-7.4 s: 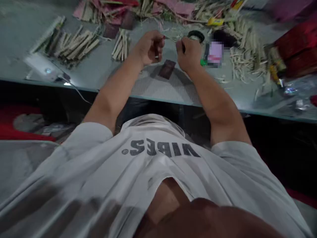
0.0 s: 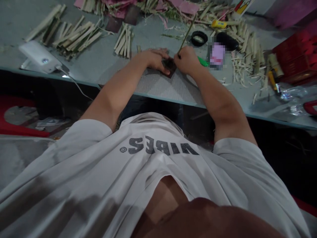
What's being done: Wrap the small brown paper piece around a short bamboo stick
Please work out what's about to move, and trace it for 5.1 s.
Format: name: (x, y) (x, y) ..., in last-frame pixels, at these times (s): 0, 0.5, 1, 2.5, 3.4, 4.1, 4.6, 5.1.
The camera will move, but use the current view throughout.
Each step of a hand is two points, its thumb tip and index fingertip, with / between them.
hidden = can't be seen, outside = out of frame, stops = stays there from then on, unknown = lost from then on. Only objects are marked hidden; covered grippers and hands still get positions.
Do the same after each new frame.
thin bamboo stick: (186, 37) (182, 40) (183, 39) (192, 41) (190, 36) (192, 38) (179, 45) (179, 42)
left hand: (168, 75)/(171, 60) (167, 76)/(171, 60) (167, 76)/(171, 60) (179, 45)/(170, 48) (185, 55)/(174, 51) (170, 54)/(174, 54) (166, 72)/(171, 60) (166, 72)/(168, 58)
right hand: (163, 57)/(170, 66) (164, 59)/(171, 69) (171, 60)/(175, 67) (175, 32)/(180, 53) (175, 35)/(181, 46) (172, 44)/(178, 52) (167, 64)/(171, 65) unknown

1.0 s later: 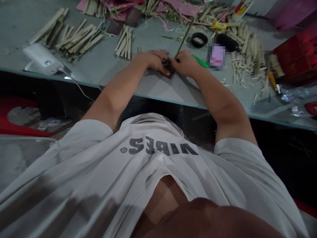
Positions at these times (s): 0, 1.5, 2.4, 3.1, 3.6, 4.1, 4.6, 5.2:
thin bamboo stick: (183, 40) (192, 42) (189, 37) (191, 39) (178, 46) (179, 43) (180, 41) (181, 39)
left hand: (168, 77)/(171, 60) (179, 46)/(170, 49) (184, 56)/(174, 52) (170, 55)/(174, 55) (166, 73)/(171, 60) stops
right hand: (171, 61)/(175, 68) (175, 33)/(180, 54) (175, 37)/(181, 47) (172, 45)/(178, 53) (167, 65)/(172, 66) unknown

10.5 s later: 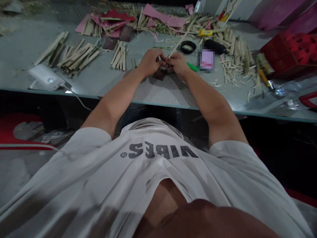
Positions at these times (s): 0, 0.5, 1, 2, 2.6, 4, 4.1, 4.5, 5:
thin bamboo stick: (176, 47) (176, 49) (175, 55) (174, 62) (173, 65) (183, 51) (179, 64) (172, 65) (171, 62)
left hand: (161, 66)/(164, 63) (161, 62)/(163, 62) (157, 73)/(162, 64) (163, 78)/(160, 65) (163, 77)/(160, 64) (166, 76)/(160, 63) stops

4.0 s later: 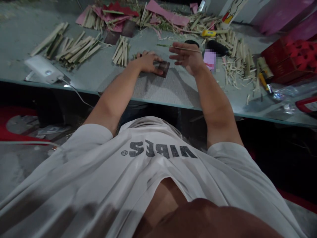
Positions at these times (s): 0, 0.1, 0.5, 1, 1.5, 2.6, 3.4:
thin bamboo stick: (187, 50) (182, 63) (175, 63) (173, 61) (169, 65) stops
right hand: (176, 43)/(171, 50) (180, 39)/(170, 51) (162, 68)/(169, 62) (159, 64)/(170, 60) (167, 70)/(164, 71) (160, 69)/(167, 69) (164, 69)/(168, 70)

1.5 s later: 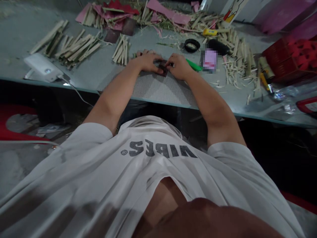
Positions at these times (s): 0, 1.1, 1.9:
right hand: (167, 69)/(165, 70) (160, 68)/(167, 68) (165, 68)/(169, 69)

